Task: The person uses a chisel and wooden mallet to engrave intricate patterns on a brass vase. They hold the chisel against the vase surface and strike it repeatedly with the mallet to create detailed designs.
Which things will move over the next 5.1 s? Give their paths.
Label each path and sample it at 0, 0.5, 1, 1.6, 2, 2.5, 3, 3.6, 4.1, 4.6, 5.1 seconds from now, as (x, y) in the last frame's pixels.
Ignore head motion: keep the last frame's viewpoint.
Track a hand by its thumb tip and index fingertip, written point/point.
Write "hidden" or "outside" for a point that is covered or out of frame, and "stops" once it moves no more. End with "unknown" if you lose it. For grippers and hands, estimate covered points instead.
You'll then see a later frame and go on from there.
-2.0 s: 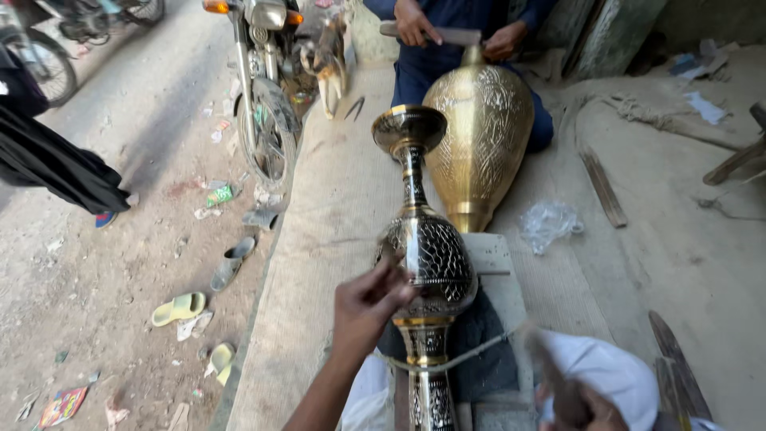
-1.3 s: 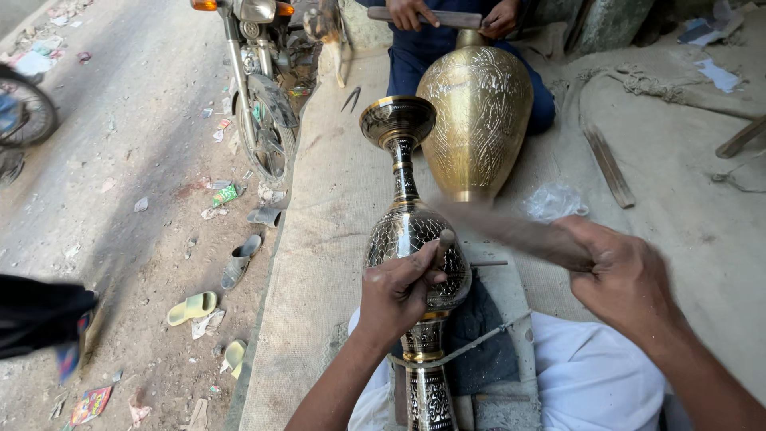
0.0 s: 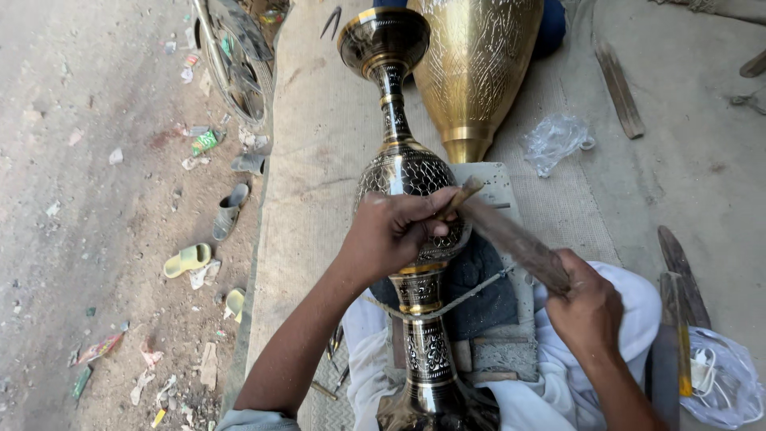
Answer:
small metal chisel: (461, 198) (463, 199) (408, 208) (388, 221) (429, 206) (468, 229) (470, 206) (468, 212) (404, 221) (420, 211) (466, 231)
flat wooden mallet stick: (515, 243) (570, 167) (479, 155) (486, 168) (511, 154) (653, 165) (529, 234) (550, 196) (484, 116) (504, 172) (605, 205)
left hand: (441, 217)/(456, 195) (435, 220)/(460, 197) (403, 226)/(407, 196) (401, 223)/(384, 203) (418, 226)/(427, 191) (427, 247)/(458, 224) (437, 230)/(464, 208) (428, 226)/(464, 214) (399, 237)/(403, 206) (410, 233)/(419, 199) (419, 244)/(458, 221)
right hand: (550, 284)/(556, 258) (562, 234)/(571, 200) (588, 181)/(559, 149) (602, 186)/(562, 162) (572, 214)/(555, 173) (592, 247)/(602, 219) (567, 277)/(563, 249) (578, 240)/(580, 205) (589, 185)/(550, 149) (591, 196)/(564, 157) (609, 246)/(617, 215)

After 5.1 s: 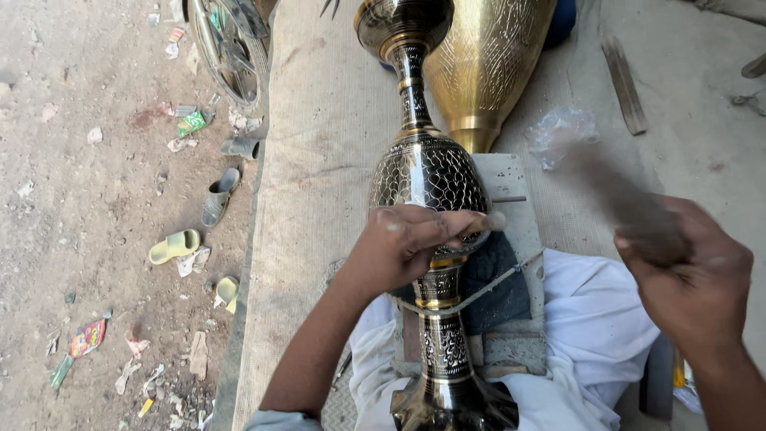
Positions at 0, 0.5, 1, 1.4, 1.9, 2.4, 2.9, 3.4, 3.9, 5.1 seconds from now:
small metal chisel: (481, 224) (504, 240) (499, 213) (474, 214) (401, 241) (455, 232) (483, 217) (463, 221) (414, 230) hidden
flat wooden mallet stick: (622, 201) (580, 251) (590, 224) (564, 202) (482, 194) (548, 211) (564, 210) (544, 196) (544, 160) (514, 194)
left hand: (430, 236)/(476, 213) (443, 239)/(479, 245) (448, 225)/(489, 208) (437, 224)/(475, 206) (405, 238)/(406, 219) (428, 233)/(462, 221) (441, 232)/(484, 209) (429, 231)/(461, 213) (413, 232)/(425, 216) (417, 231)/(432, 221)
right hand: (624, 242)/(635, 211) (591, 279)/(598, 263) (598, 251)/(610, 225) (621, 231)/(613, 196) (630, 204)/(571, 159) (637, 231)/(615, 182) (596, 254)/(605, 221) (612, 221)/(599, 185) (632, 212)/(594, 164) (634, 199)/(588, 160)

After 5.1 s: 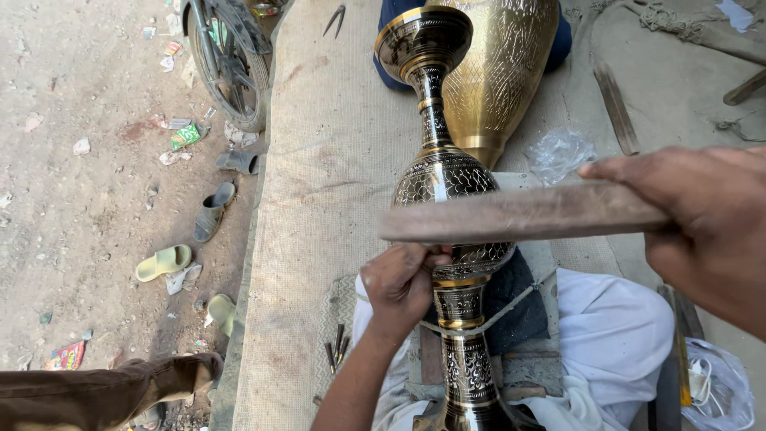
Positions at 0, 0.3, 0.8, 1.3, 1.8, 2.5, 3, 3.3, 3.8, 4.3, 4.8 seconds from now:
small metal chisel: hidden hidden (448, 250) (470, 238) (456, 246) (446, 208) (439, 182) (497, 200) (475, 203) (443, 224) (449, 207)
flat wooden mallet stick: (529, 213) (482, 238) (549, 230) (551, 228) (544, 224) (458, 229) (551, 212) (534, 219) (554, 176) (517, 147) (531, 128)
left hand: (431, 250)/(449, 240) (418, 256)/(425, 249) (443, 256)/(458, 247) (442, 244)/(474, 229) (435, 247)/(466, 232) (416, 258)/(403, 240) (458, 222)/(448, 177) (486, 230)/(505, 195) (457, 225)/(482, 187) (444, 236)/(438, 206) (448, 226)/(448, 196)
right hand: (649, 219)/(603, 181) (634, 234)/(582, 186) (650, 249)/(617, 196) (630, 266)/(617, 226) (636, 244)/(615, 201) (590, 221)/(548, 181) (559, 261)/(580, 230) (569, 265)/(570, 234) (620, 206)/(616, 163) (650, 162)/(607, 146) (654, 161)/(617, 148)

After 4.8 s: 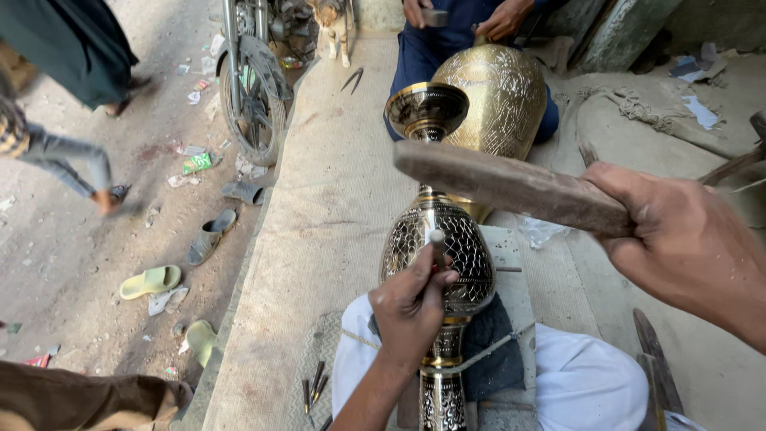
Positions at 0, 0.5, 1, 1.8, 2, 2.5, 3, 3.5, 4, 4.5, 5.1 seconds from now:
small metal chisel: (438, 250) (480, 246) (430, 257) (436, 250) (465, 238) (477, 241) (430, 261) (423, 247) (456, 234) (447, 236) (423, 265)
flat wooden mallet stick: (517, 188) (569, 234) (515, 203) (529, 182) (553, 226) (546, 220) (507, 203) (505, 163) (559, 179) (538, 203) (490, 200)
left hand: (436, 269)/(438, 240) (463, 269)/(486, 247) (423, 275)/(427, 241) (435, 272)/(434, 238) (449, 264)/(467, 229) (458, 268)/(477, 239) (430, 275)/(426, 239) (441, 266)/(425, 237) (449, 253)/(461, 233) (443, 261)/(451, 233) (431, 275)/(416, 245)
right hand: (624, 228)/(592, 214) (608, 264)/(596, 227) (609, 224)/(580, 200) (633, 217)/(599, 199) (655, 255)/(617, 221) (616, 246)/(592, 210) (609, 211)/(574, 200) (605, 178)/(570, 155) (636, 216)/(615, 179) (638, 222)/(603, 192) (593, 204)/(554, 186)

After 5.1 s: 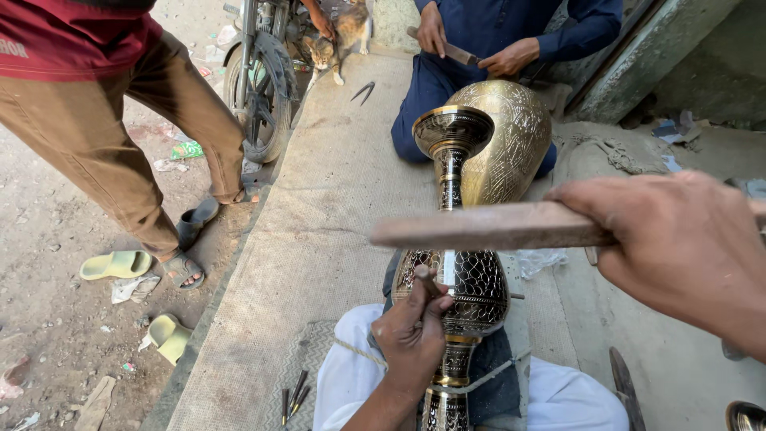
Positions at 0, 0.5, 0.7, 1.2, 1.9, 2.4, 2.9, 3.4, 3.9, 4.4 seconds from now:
small metal chisel: (429, 283) (386, 271) (409, 264) (480, 286) (435, 298) (420, 293) (464, 301) (417, 286) (428, 307) (434, 300)
flat wooden mallet stick: (503, 226) (522, 248) (537, 270) (509, 289) (513, 278) (499, 287) (562, 295) (487, 313) (499, 300) (515, 311)
left hand: (433, 294)/(426, 261) (412, 287)/(396, 259) (428, 291)/(416, 254) (441, 306)/(489, 271) (418, 313)/(440, 285) (429, 300)/(445, 273) (424, 311)/(471, 291) (414, 298)/(428, 274) (419, 307)/(446, 289) (422, 305)/(446, 291)
right hand: (603, 242)/(566, 221) (630, 265)/(585, 235) (564, 317)/(578, 299) (523, 341)/(529, 306) (593, 316)/(576, 274) (589, 314)/(568, 272) (566, 345)/(570, 314) (541, 351)/(534, 323) (581, 331)/(568, 294) (580, 351)/(588, 305)

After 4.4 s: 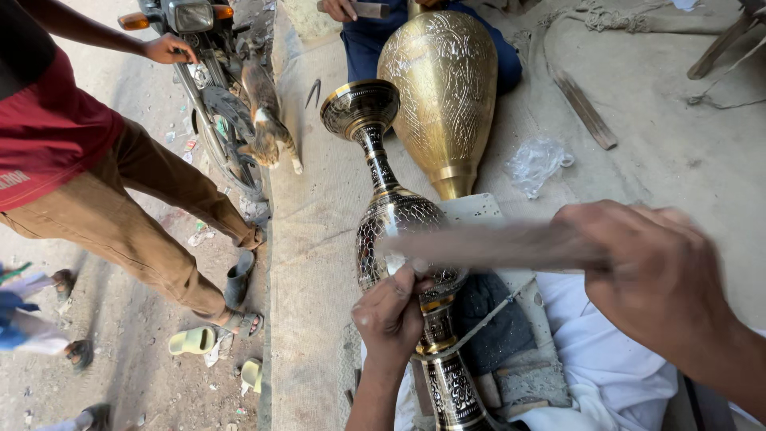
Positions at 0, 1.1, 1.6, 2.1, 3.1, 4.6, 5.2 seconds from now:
small metal chisel: (419, 271) (401, 367) (397, 349) (432, 227) (470, 248) (408, 251) (401, 263)
flat wooden mallet stick: (500, 248) (502, 375) (500, 380) (501, 264) (522, 253) (483, 187) (490, 217)
left hand: (413, 279)/(424, 259) (424, 387)/(413, 360) (417, 373)/(408, 344) (436, 255)/(429, 217) (428, 279)/(466, 242) (403, 267)/(409, 237) (402, 271)/(402, 245)
right hand: (579, 261)/(569, 212) (532, 402)/(523, 404) (530, 396)/(529, 393) (518, 307)/(534, 278) (544, 284)/(552, 260) (552, 221)/(534, 195) (576, 232)/(549, 205)

